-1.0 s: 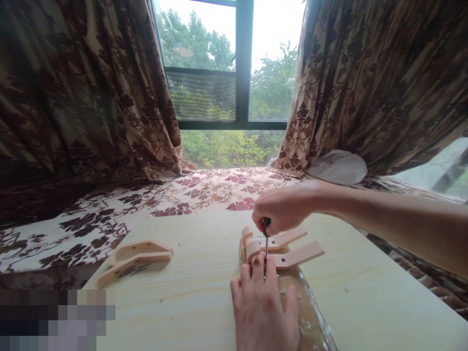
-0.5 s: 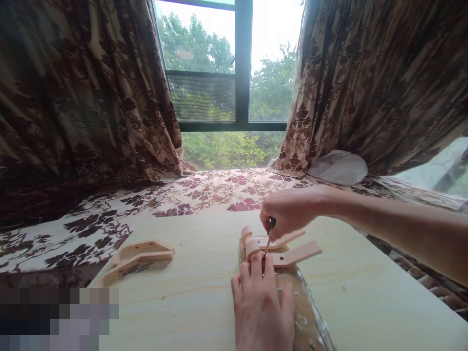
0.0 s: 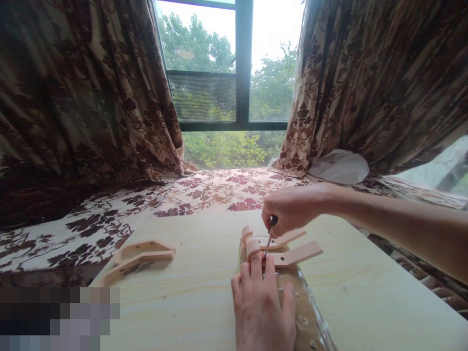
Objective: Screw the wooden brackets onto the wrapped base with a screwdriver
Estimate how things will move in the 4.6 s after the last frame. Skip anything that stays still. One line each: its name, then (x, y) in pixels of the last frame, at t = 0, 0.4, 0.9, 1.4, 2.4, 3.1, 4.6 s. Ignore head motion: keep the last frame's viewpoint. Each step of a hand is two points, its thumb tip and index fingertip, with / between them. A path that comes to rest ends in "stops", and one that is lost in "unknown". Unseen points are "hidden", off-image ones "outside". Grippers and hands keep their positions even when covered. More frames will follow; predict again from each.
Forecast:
black and green handled screwdriver: (271, 229) (269, 232) (264, 236) (265, 236) (266, 235) (267, 236) (267, 240)
right hand: (274, 236)/(272, 233) (273, 242)/(269, 238) (268, 243)/(266, 238) (274, 231)/(269, 240) (272, 237)/(263, 234) (275, 233)/(264, 235) (277, 239)/(269, 243)

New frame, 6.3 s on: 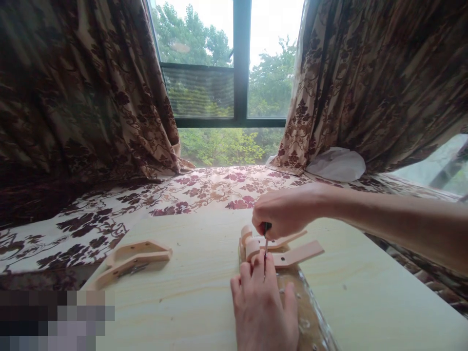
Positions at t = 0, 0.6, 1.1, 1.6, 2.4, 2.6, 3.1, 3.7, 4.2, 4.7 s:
black and green handled screwdriver: (266, 233) (268, 234) (267, 235) (267, 235) (269, 246) (264, 250) (263, 251) (266, 258) (268, 245) (266, 249)
left hand: (277, 283)/(270, 254) (279, 284)/(270, 255) (279, 282)/(270, 255) (279, 282)/(270, 255) (276, 288)/(270, 257) (275, 287)/(269, 257) (277, 287)/(270, 256) (281, 298)/(275, 266) stops
right hand: (272, 235)/(266, 239) (276, 233)/(266, 237) (265, 236)/(264, 235) (265, 235)/(263, 234) (273, 243)/(278, 249) (273, 242)/(277, 247) (273, 242)/(275, 246) (277, 261)/(268, 247) (270, 237)/(275, 241) (269, 239)/(276, 243)

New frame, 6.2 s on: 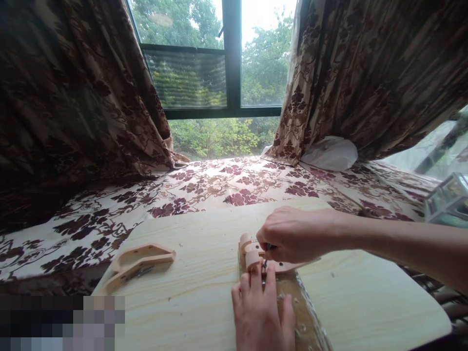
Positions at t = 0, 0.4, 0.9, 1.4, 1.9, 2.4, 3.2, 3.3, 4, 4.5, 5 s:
black and green handled screwdriver: (267, 250) (269, 262) (264, 239) (266, 242) (266, 245) (267, 244) (270, 246) (268, 247) (266, 248) (266, 251) (266, 253)
right hand: (270, 253)/(277, 255) (276, 265)/(284, 269) (266, 240)/(262, 238) (267, 244)/(267, 243) (269, 247)/(273, 249) (271, 247)/(269, 247) (276, 247)/(272, 248) (279, 245)/(275, 250) (269, 252)/(271, 249) (270, 247)/(277, 250) (270, 247)/(273, 251)

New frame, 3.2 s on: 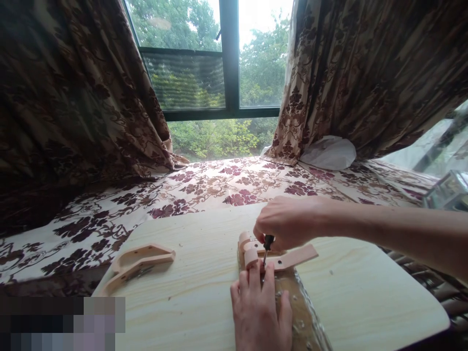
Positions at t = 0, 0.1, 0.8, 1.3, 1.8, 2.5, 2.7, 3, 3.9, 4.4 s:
right hand: (273, 244)/(269, 246) (276, 242)/(272, 248) (267, 250)/(269, 247) (267, 245)/(274, 248) (267, 245)/(270, 249) (260, 237)/(264, 239) (266, 240)/(267, 241) (262, 234)/(267, 236) (271, 236)/(265, 238) (268, 235)/(266, 238)

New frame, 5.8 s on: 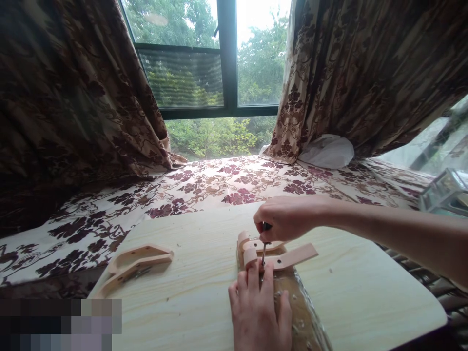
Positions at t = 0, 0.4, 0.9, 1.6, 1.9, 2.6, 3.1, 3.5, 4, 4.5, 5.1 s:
black and green handled screwdriver: (265, 236) (267, 239) (265, 244) (265, 241) (266, 243) (264, 247) (267, 238) (264, 237) (271, 245) (277, 251) (282, 255)
left hand: (276, 290)/(272, 263) (276, 289)/(271, 262) (276, 290)/(272, 262) (277, 290)/(272, 262) (279, 291)/(271, 262) (277, 290)/(271, 262) (275, 290)/(271, 263) (274, 288)/(270, 261) (273, 284)/(272, 260) (268, 283)/(272, 261) (269, 285)/(274, 262)
right hand: (268, 238)/(267, 238) (272, 242)/(273, 243) (268, 244)/(274, 246) (269, 240)/(272, 243) (272, 239)/(272, 242) (268, 242)/(274, 246) (271, 238)/(272, 240) (251, 218)/(262, 228) (255, 211)/(266, 230) (260, 221)/(272, 237) (264, 228)/(275, 246)

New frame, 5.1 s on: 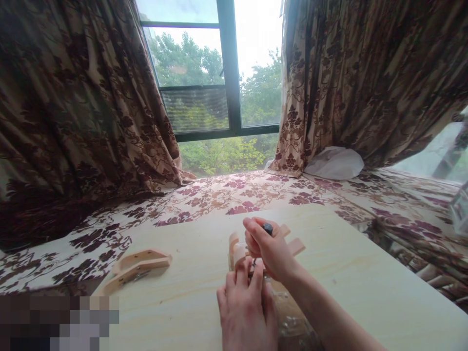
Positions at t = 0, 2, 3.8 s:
black and green handled screwdriver: (261, 245) (250, 235) (251, 242)
right hand: (244, 218)/(257, 239) (232, 213)/(248, 230) (260, 238)/(261, 244)

